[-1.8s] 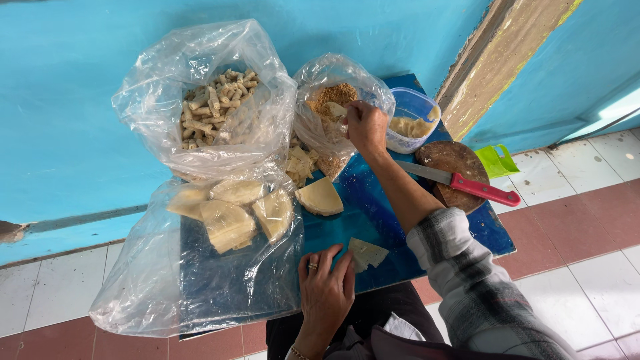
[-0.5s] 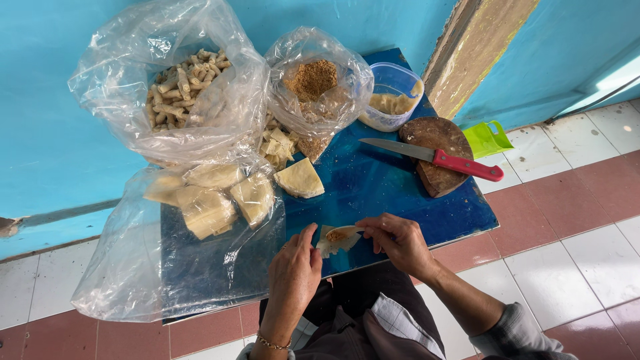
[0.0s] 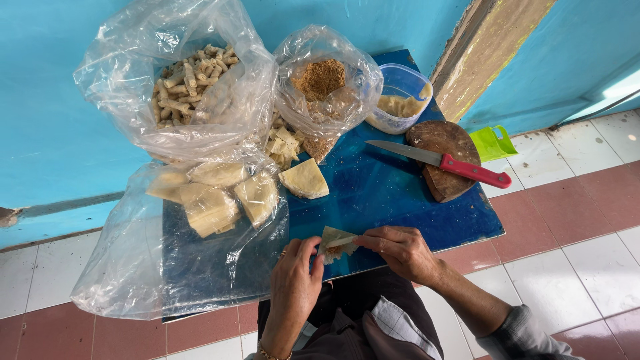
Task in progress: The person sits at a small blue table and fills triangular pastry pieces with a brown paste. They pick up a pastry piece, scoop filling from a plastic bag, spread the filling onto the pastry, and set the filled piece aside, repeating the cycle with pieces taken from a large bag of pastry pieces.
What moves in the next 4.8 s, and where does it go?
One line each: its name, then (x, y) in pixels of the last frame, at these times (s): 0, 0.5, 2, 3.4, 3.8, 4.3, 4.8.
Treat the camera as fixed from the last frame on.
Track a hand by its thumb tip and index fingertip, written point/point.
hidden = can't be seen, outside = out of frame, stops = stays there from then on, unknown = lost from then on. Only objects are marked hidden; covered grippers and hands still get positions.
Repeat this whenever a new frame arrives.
small white plastic spoon: (343, 241) (349, 242) (315, 83) stops
left hand: (322, 257)/(317, 240) (327, 258)/(321, 242) (324, 255)/(320, 256) (324, 258)/(319, 249) (331, 261)/(327, 251) stops
right hand: (371, 245)/(358, 239) (385, 245)/(365, 240) (359, 242)/(363, 238) (341, 263)/(336, 249) (339, 263)/(335, 250) (340, 259)/(336, 249) (335, 246)/(336, 242)

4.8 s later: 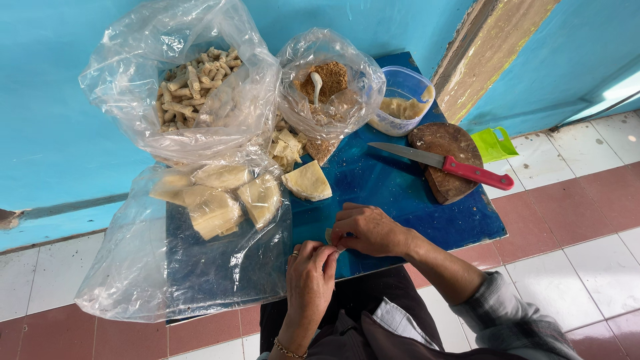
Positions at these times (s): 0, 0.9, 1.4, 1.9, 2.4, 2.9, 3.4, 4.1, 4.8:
thin triangular pastry wrapper: (333, 240) (333, 240) (335, 241) (333, 238) (332, 239) (332, 238) (335, 237) (332, 223) hidden
left hand: (336, 255)/(333, 250) (335, 259)/(328, 251) (333, 251)/(331, 247) (334, 250)/(331, 246) (330, 249)/(327, 237) (328, 244)/(326, 242) (328, 244)/(327, 234) (330, 228)/(325, 222) (327, 239)/(333, 239)
right hand: (337, 248)/(338, 243) (336, 250)/(337, 245) (343, 243)/(337, 235) (336, 245)/(339, 239) (336, 247)/(338, 240) (338, 247)/(339, 239) (342, 246)/(340, 228) (340, 242)/(335, 216) (260, 75)/(221, 44)

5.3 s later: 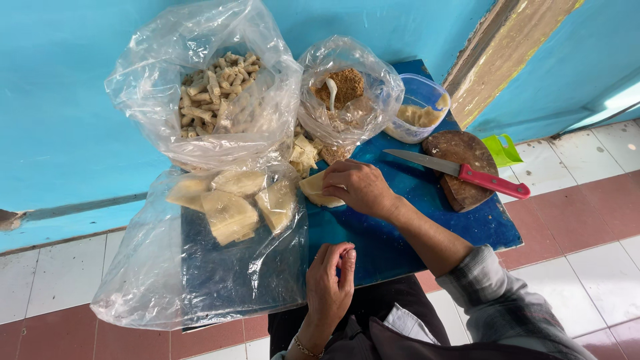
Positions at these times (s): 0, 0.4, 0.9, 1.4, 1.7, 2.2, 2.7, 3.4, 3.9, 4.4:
thin triangular pastry wrapper: (317, 187) (318, 187) (319, 182) (350, 201) (360, 233) (366, 236) stops
left hand: (354, 250)/(351, 247) (334, 234)/(335, 215) (321, 224)/(321, 197) (321, 224)/(320, 198) (348, 258)/(353, 240) (347, 257)/(345, 242) stops
right hand: (324, 192)/(328, 187) (325, 200)/(326, 186) (327, 178)/(329, 174) (370, 207)/(365, 198) (375, 248)/(363, 236) (395, 140)/(393, 117) (405, 143)/(411, 121) (407, 186)/(395, 176) (435, 135)/(431, 110) (424, 138)/(416, 126)

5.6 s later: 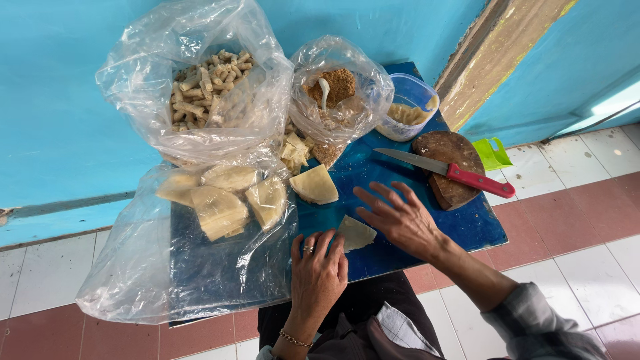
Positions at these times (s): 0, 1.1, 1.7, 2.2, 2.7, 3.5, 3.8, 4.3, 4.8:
small white plastic spoon: (324, 90) (324, 90) (324, 90) (324, 90) (324, 90) hidden hidden (337, 93) (342, 100)
left hand: (341, 255)/(339, 238) (341, 251)/(341, 233) (329, 220)/(319, 193) (332, 222)/(322, 193) (343, 252)/(341, 236) (346, 254)/(340, 242) (345, 251)/(339, 240) stops
right hand: (380, 223)/(357, 210) (362, 179)/(342, 168) (354, 182)/(333, 166) (355, 171)/(328, 158) (383, 245)/(353, 233) (337, 91)/(336, 91) (341, 96)/(342, 101) (347, 94)/(348, 97) (355, 99)/(351, 97)

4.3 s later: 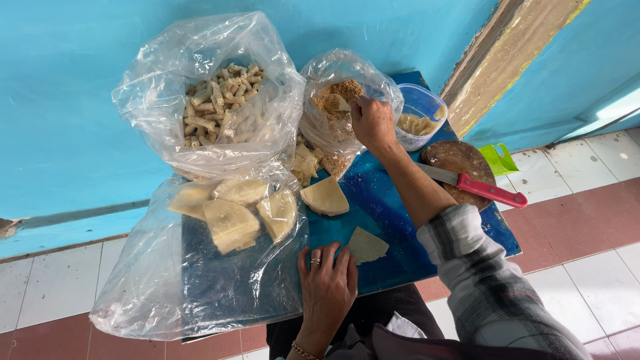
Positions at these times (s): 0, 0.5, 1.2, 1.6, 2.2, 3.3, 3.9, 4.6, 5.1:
small white plastic spoon: (343, 104) (348, 110) (368, 234) (367, 241) (367, 237) (335, 114) stops
left hand: (352, 261)/(346, 252) (351, 259)/(345, 250) (356, 261)/(342, 228) (353, 256)/(342, 227) (346, 260)/(339, 238) (344, 258)/(339, 257) (358, 268)/(352, 247) (347, 245)/(346, 242) (351, 253)/(348, 247)
right hand: (353, 104)/(353, 107) (360, 109)/(356, 106) (394, 235)/(384, 226) (396, 249)/(382, 234) (398, 244)/(385, 231) (375, 255)/(381, 248) (368, 265)/(370, 246) (354, 250)/(359, 244) (362, 255)/(358, 247)

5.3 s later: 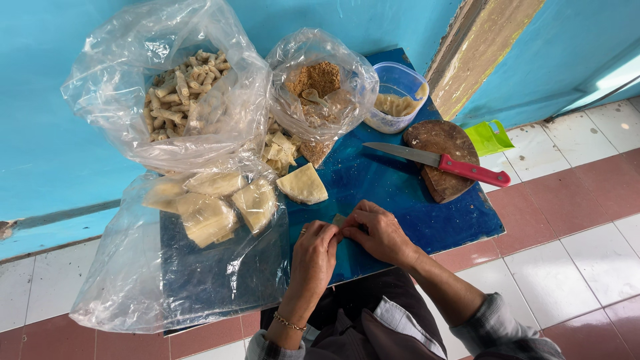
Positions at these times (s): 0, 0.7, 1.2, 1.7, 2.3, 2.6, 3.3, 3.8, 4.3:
thin triangular pastry wrapper: (339, 224) (339, 221) (340, 223) (341, 221) (336, 202) hidden hidden hidden hidden
left hand: (337, 235)/(337, 230) (337, 232)/(335, 229) (336, 230)/(333, 225) (338, 230)/(338, 221) (326, 220)/(327, 205) (331, 218)/(332, 206) (310, 213)/(310, 199) (320, 220)/(313, 187) (317, 218)/(306, 188)
right hand: (344, 231)/(346, 226) (344, 228)/(346, 221) (346, 229)/(345, 219) (348, 225)/(350, 219) (342, 204)/(339, 188) (321, 124)/(320, 116) (315, 184)/(316, 179) (318, 184)/(316, 178) (312, 184)/(313, 178)

